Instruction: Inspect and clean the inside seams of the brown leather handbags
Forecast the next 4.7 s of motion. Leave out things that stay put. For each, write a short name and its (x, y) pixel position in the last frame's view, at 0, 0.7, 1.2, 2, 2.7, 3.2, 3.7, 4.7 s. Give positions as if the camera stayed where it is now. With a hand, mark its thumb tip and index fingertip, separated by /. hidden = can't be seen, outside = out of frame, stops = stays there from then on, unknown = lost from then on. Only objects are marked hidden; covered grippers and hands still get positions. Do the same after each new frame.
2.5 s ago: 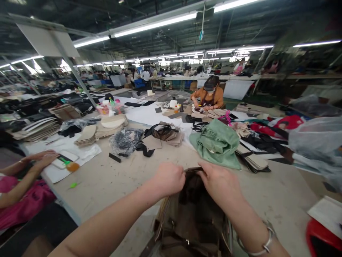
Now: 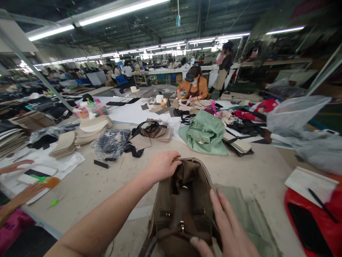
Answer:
brown leather handbag: (183, 207) (187, 210) (191, 239) (193, 241) (192, 237) (191, 231) (191, 235) (195, 236)
left hand: (180, 162)/(180, 159) (156, 177)/(154, 183) (166, 232)/(167, 199) (208, 205)/(209, 201) (202, 198)/(197, 199) (200, 191)/(195, 191) (197, 191)/(193, 192) (183, 203)/(181, 196)
right hand: (204, 230)/(215, 194) (218, 192)/(206, 179) (219, 209)/(205, 192) (211, 208)/(203, 188) (212, 198)/(204, 189) (212, 194)/(203, 187) (210, 205)/(204, 185) (208, 192)/(202, 188)

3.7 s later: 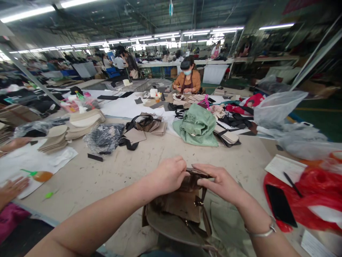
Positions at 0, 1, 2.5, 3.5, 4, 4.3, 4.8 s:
left hand: (186, 172)/(182, 174) (173, 181)/(171, 176) (172, 173)/(171, 174) (173, 172)/(172, 174) (172, 172)/(171, 173) (171, 173)/(172, 174) (154, 195)/(160, 165)
right hand: (196, 183)/(192, 168) (194, 173)/(190, 171) (193, 172)/(189, 172) (186, 171)/(188, 176) (192, 175)/(189, 171) (187, 181)/(185, 165) (181, 172)/(183, 175)

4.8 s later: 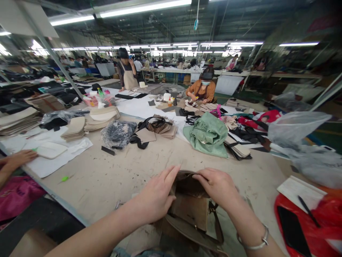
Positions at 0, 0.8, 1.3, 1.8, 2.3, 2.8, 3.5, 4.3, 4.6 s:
brown leather handbag: (190, 208) (184, 220) (186, 219) (186, 210) (188, 213) (187, 210) (188, 204) (187, 206) (188, 209)
left hand: (171, 193)/(180, 165) (184, 191)/(178, 187) (175, 185)/(175, 189) (176, 179)/(177, 181) (179, 176)/(177, 179) (178, 174)/(177, 178) (177, 173)/(178, 176) (162, 174)/(174, 153) (176, 181)/(183, 156)
right hand: (197, 176)/(197, 178) (201, 190)/(206, 197) (202, 188)/(205, 194) (203, 184)/(208, 193) (198, 188)/(201, 174) (193, 178)/(198, 184) (191, 175)/(191, 177) (194, 175)/(200, 181) (194, 179)/(201, 188)

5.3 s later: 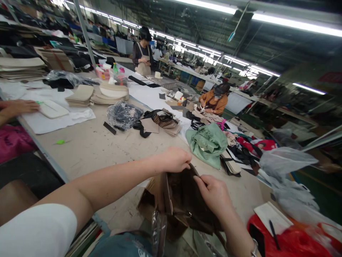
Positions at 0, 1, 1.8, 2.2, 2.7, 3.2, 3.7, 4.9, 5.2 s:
brown leather handbag: (187, 200) (189, 200) (185, 206) (185, 205) (185, 205) (180, 202) (184, 201) (183, 205) (185, 205)
left hand: (189, 167)/(185, 165) (188, 173)/(194, 154) (189, 171)/(193, 169) (192, 168)/(192, 167) (192, 166)/(191, 166) (183, 166)/(185, 165) (184, 163)/(188, 163) (189, 170)/(190, 165) (189, 169)/(191, 166)
right hand: (197, 177)/(202, 189) (196, 170)/(202, 181) (201, 177)/(206, 189) (199, 177)/(199, 176) (199, 171)/(202, 180) (198, 170)/(202, 179) (200, 169)/(204, 178) (198, 174)/(195, 171) (197, 170)/(195, 172)

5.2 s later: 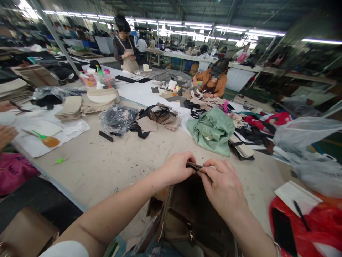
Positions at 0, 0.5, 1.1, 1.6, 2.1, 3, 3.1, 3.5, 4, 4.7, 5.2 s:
brown leather handbag: (193, 218) (195, 215) (196, 214) (200, 213) (201, 212) (205, 211) (206, 210) (210, 213) (214, 211) (217, 214) (212, 214)
left hand: (193, 170)/(194, 166) (193, 169)/(196, 167) (200, 163)/(197, 168) (203, 160)/(196, 168) (197, 166)/(200, 166) (192, 164)/(197, 167) (192, 165)/(197, 167) (209, 169)/(207, 168) (204, 166)/(207, 168) (204, 166)/(204, 169) (197, 166)/(199, 164)
right hand: (202, 171)/(201, 173) (204, 174)/(198, 167) (207, 168)/(202, 168) (208, 170)/(205, 171) (208, 168)/(206, 168) (206, 170)/(203, 166) (207, 169)/(203, 169) (213, 169)/(208, 168) (215, 171)/(207, 168) (216, 173)/(206, 163) (214, 169)/(212, 173)

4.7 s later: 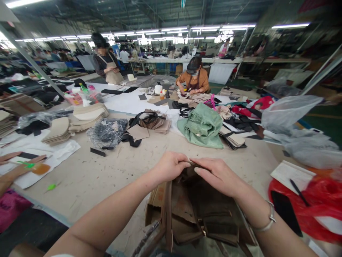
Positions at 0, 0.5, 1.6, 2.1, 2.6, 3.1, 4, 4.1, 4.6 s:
brown leather handbag: (203, 211) (199, 212) (198, 211) (194, 205) (197, 199) (194, 198) (197, 197) (197, 199) (193, 209)
left hand: (188, 164)/(189, 168) (180, 166)/(183, 164) (188, 164)/(189, 166) (175, 159)/(179, 160) (177, 162)/(181, 161) (177, 159)/(182, 159) (177, 156)/(184, 157) (177, 156)/(184, 157) (177, 162)/(183, 162)
right hand: (197, 169)/(189, 161) (197, 165)/(197, 170) (196, 166)/(195, 171) (197, 162)/(196, 167) (198, 162)/(195, 165) (196, 162)/(195, 166) (200, 158)/(193, 160) (198, 157)/(192, 157) (184, 161)/(186, 165)

